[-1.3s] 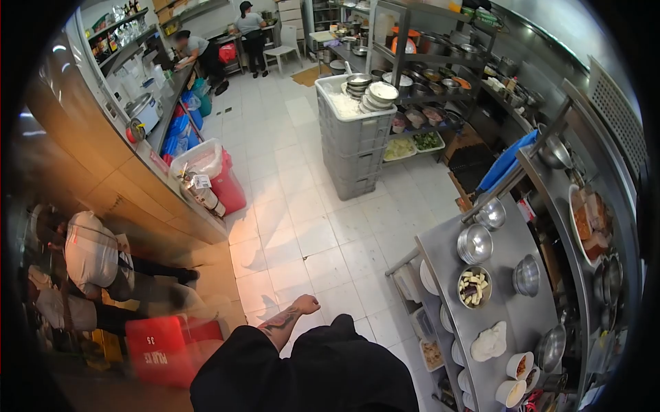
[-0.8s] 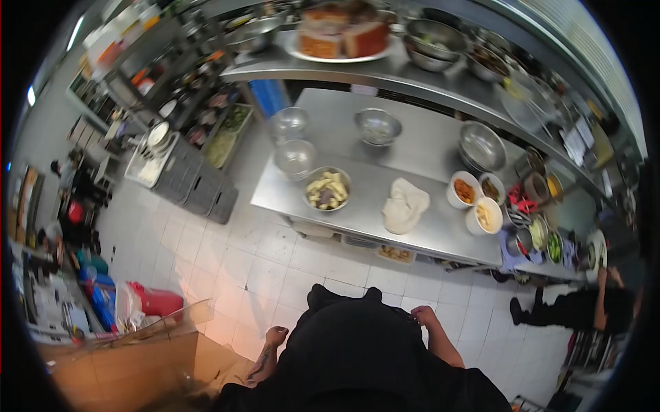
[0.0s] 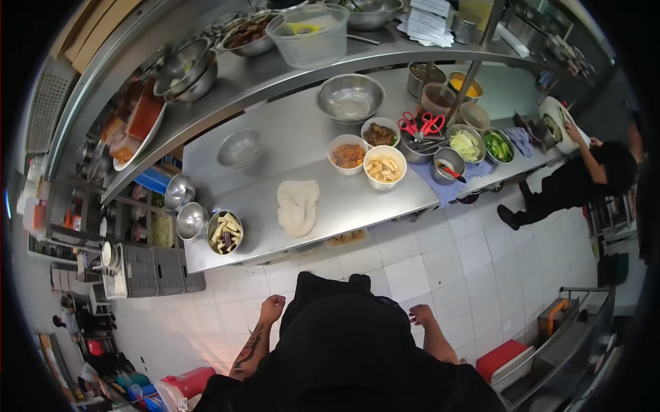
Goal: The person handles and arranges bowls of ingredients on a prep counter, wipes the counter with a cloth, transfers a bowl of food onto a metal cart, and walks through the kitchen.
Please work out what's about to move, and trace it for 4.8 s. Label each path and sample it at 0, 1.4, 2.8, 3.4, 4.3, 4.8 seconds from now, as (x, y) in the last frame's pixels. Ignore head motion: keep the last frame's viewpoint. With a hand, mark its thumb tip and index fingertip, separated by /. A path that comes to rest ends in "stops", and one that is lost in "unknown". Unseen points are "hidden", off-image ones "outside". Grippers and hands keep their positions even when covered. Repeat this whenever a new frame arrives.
white tub of pale yellow food strips: (385, 167) (385, 167) (385, 167) (386, 174) (395, 176) (396, 175)
steel bowl of cut eggplant: (225, 232) (226, 233) (233, 205) stops
left hand: (283, 297)/(283, 296) (214, 249)/(218, 253) (295, 254)/(298, 250) (303, 192)/(307, 185) (351, 243)/(349, 236) (339, 263)/(338, 256)
right hand: (412, 308)/(409, 307) (352, 312)/(352, 312) (404, 251)/(403, 252) (398, 186)/(403, 188) (412, 192)/(413, 191) (412, 182)/(414, 186)

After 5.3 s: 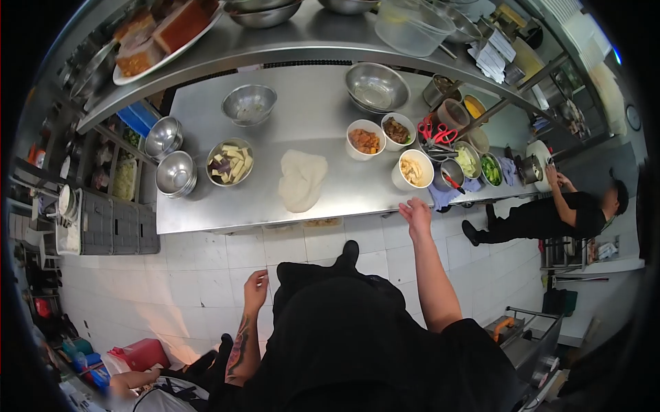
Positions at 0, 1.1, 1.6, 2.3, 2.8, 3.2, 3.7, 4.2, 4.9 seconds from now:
white tub of pale yellow food strips: (414, 170) (415, 171) (417, 175) (407, 172) (412, 176) (293, 204) (112, 234) (101, 210) (149, 149)
left hand: (266, 274)/(266, 270) (283, 276)/(283, 276) (329, 253)/(330, 252) (306, 270)/(305, 273) (303, 255)/(304, 252) (236, 265)/(237, 254) (135, 249)/(129, 233) (128, 221)/(122, 225) (186, 163)/(191, 158)
right hand: (413, 195)/(411, 196) (424, 182)/(423, 187) (431, 188)/(433, 191) (418, 215)/(415, 217) (421, 189)/(423, 194) (319, 209)/(320, 210) (153, 221)/(155, 219) (106, 127)/(108, 137) (116, 121)/(112, 136)

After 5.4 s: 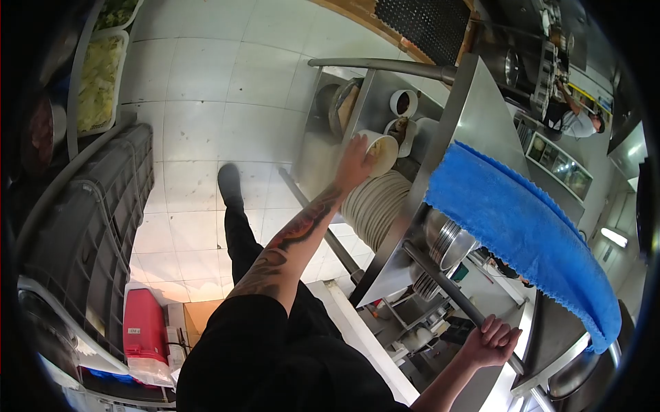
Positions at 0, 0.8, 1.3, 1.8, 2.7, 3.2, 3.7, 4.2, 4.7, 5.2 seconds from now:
white tub of pale yellow food strips: (378, 153) (435, 274) hidden hidden hidden hidden hidden hidden hidden hidden
white wiping cloth: (463, 243) (463, 243) (463, 243) (463, 243) (468, 231) (465, 259) (474, 227) stops
white tub of orange food chunks: (493, 227) (493, 227) (493, 227) (493, 227) (493, 227) (493, 227) (493, 227) (492, 232) (487, 243) (489, 238)
left hand: (370, 153)/(364, 135) (297, 229)/(286, 202) (262, 288)/(253, 279) (361, 297)/(357, 289) (468, 254)/(472, 246) (474, 278)/(480, 272) (480, 246)/(487, 239) (487, 238)/(487, 233) (483, 251)/(487, 245) (484, 251)/(482, 248)
right hand: (522, 328)/(503, 343) (520, 330)/(506, 339) (375, 358)/(374, 352) (426, 334)/(422, 332) (392, 312)/(388, 308) (434, 283)/(432, 282) (434, 279)/(431, 278) (445, 283)/(442, 281) (447, 267)/(443, 266) (440, 271)/(437, 270)

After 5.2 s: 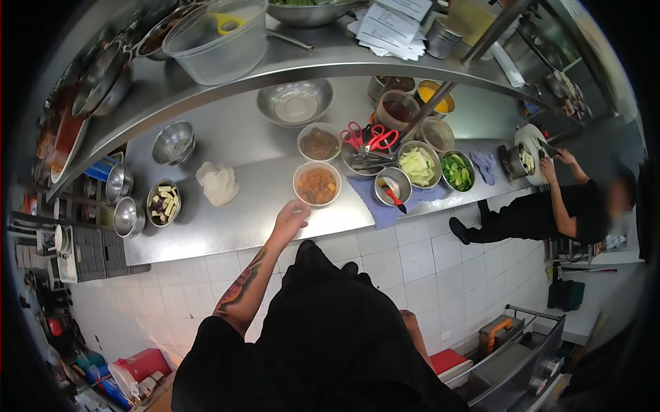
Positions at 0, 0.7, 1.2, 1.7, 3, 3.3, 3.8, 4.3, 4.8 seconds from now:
left hand: (307, 206)/(306, 205) (315, 164)/(310, 151) (295, 183)/(289, 172) (296, 288)/(294, 284) (222, 335)/(220, 336) (235, 322)/(232, 318) (232, 315)/(229, 307) (241, 302)/(241, 297) (256, 294)/(256, 287)
right hand: (399, 307)/(395, 308) (399, 318)/(396, 319) (398, 317)/(395, 318) (398, 309)/(394, 311) (357, 333)/(358, 334) (353, 324)/(356, 324) (345, 324)/(348, 327) (357, 344)/(355, 349) (355, 373)/(348, 376)

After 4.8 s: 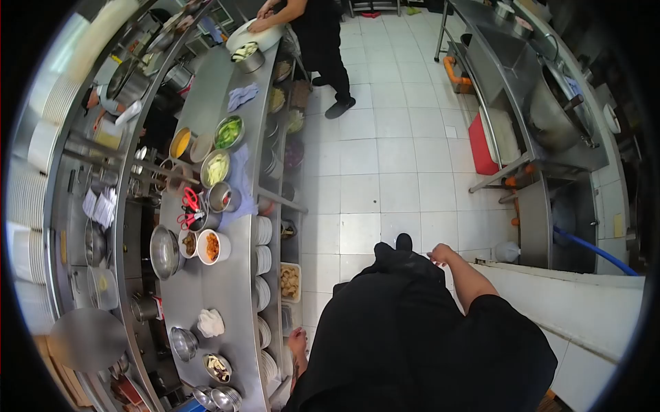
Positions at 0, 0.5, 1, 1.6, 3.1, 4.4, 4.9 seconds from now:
left hand: (304, 327)/(301, 324) (359, 257)/(355, 252) (349, 189)/(340, 186) (382, 60)/(376, 58) (349, 10)/(349, 11) outside outside/(317, 2)
right hand: (428, 253)/(431, 260) (470, 213)/(469, 214) (480, 225)/(479, 228) (477, 134)/(476, 138) outside outside outside

